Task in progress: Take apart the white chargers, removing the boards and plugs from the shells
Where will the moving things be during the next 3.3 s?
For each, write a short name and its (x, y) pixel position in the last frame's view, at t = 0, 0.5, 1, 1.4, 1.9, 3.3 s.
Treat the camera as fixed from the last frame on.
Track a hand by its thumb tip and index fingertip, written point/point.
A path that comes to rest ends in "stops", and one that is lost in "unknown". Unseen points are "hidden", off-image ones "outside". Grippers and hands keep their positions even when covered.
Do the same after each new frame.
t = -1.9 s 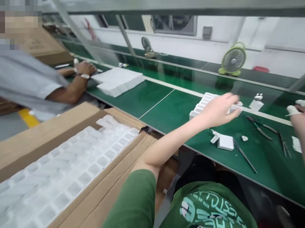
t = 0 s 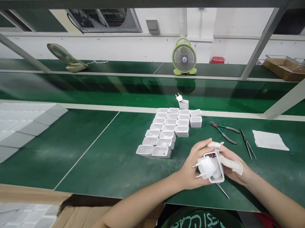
white charger with plug: (212, 167) (207, 163) (211, 164) (212, 162) (206, 155) (237, 183)
left hand: (220, 188)/(214, 148) (215, 176)/(205, 149) (217, 174)/(213, 151) (218, 171)/(212, 148) (217, 174)/(199, 144) (237, 215)/(236, 189)
right hand: (219, 157)/(204, 146) (221, 175)/(217, 165) (221, 176)/(215, 170) (216, 177)/(217, 167) (213, 161)/(216, 153) (244, 187)/(236, 171)

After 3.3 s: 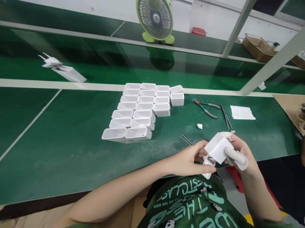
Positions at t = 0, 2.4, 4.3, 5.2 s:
white charger with plug: (218, 149) (255, 174) (224, 193) (179, 132)
left hand: (218, 172)/(217, 154) (241, 171)/(239, 175) (213, 193)/(217, 178) (183, 129)/(186, 121)
right hand: (224, 150)/(217, 140) (244, 172)/(254, 170) unknown

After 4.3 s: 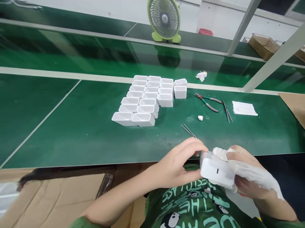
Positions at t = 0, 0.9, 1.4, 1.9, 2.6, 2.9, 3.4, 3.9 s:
white charger with plug: (215, 170) (178, 116) (184, 120) (189, 123) (186, 122) stops
circuit board with wired plug: (202, 76) (202, 76) (202, 76) (138, 58) (180, 58) (218, 88) (216, 94) (236, 84)
white charger shell: (165, 100) (165, 100) (165, 100) (165, 100) (162, 101) (170, 103) (172, 102) (179, 106)
left hand: (206, 170)/(211, 157) (182, 112)/(186, 108) unknown

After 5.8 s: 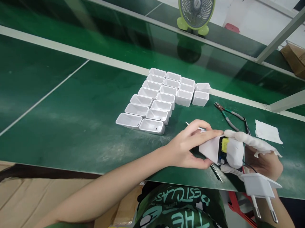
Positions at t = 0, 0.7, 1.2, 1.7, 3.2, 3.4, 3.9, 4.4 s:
circuit board with wired plug: hidden (232, 172) (234, 171) (237, 170) (243, 165) (242, 163) hidden hidden
white charger shell: (211, 149) (234, 173) (232, 171) (234, 173) (237, 168) (234, 166) (187, 146) (199, 106)
left hand: (213, 156)/(226, 136) (223, 195)/(239, 149) (234, 167)/(236, 162) (235, 182)/(244, 182) (187, 166)/(198, 173) (174, 166)/(184, 173) (95, 168)/(100, 164) (122, 150)/(128, 143)

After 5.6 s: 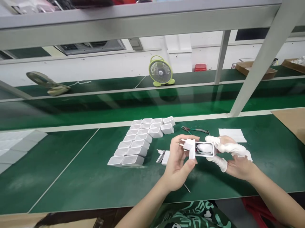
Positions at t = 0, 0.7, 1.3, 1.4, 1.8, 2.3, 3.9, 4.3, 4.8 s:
circuit board with wired plug: (200, 149) (180, 140) (164, 141) (162, 142) (158, 142) (162, 144) stops
white charger shell: (205, 149) (184, 140) (166, 141) (163, 142) (160, 142) (164, 143) (162, 140) stops
long metal tweezers: (186, 187) (186, 187) (176, 172) (180, 175) (189, 133) (190, 158) (198, 167) (193, 166) (189, 166)
left hand: (193, 162)/(191, 140) (179, 150)/(171, 135) (160, 150)/(157, 136) (158, 152)/(155, 137) (157, 154)/(150, 138) (164, 158)/(154, 140) (166, 161)/(152, 143) stops
right hand: (211, 156)/(213, 151) (217, 143)/(217, 141) (185, 179)/(183, 179) (190, 179)/(189, 182) (187, 135)/(188, 130) (185, 156)/(178, 150) (191, 166)/(187, 159) (188, 163)/(188, 157) unknown

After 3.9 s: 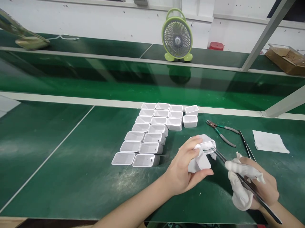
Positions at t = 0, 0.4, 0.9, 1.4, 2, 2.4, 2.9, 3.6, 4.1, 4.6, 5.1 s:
circuit board with wired plug: (205, 148) (205, 148) (205, 147) (205, 147) (207, 149) (207, 149) (209, 149) (206, 155) (211, 166) (220, 91) (204, 92)
white charger shell: (207, 144) (207, 144) (207, 144) (207, 144) (209, 146) (209, 146) (210, 147) (209, 151) (215, 167) (218, 99) (203, 100)
long metal tweezers: (244, 182) (244, 184) (242, 185) (239, 186) (238, 186) (241, 186) (237, 185) (233, 186) (232, 197) stops
left hand: (210, 175)/(202, 151) (210, 174)/(200, 151) (210, 175)/(201, 150) (210, 173)/(201, 150) (211, 176)/(203, 152) (210, 175)/(202, 150) (208, 172)/(198, 148) (205, 193)/(190, 160) (210, 188)/(200, 150) (186, 149)/(191, 146) (194, 147)/(190, 151)
right hand: (231, 178)/(231, 171) (238, 180)/(237, 170) unknown

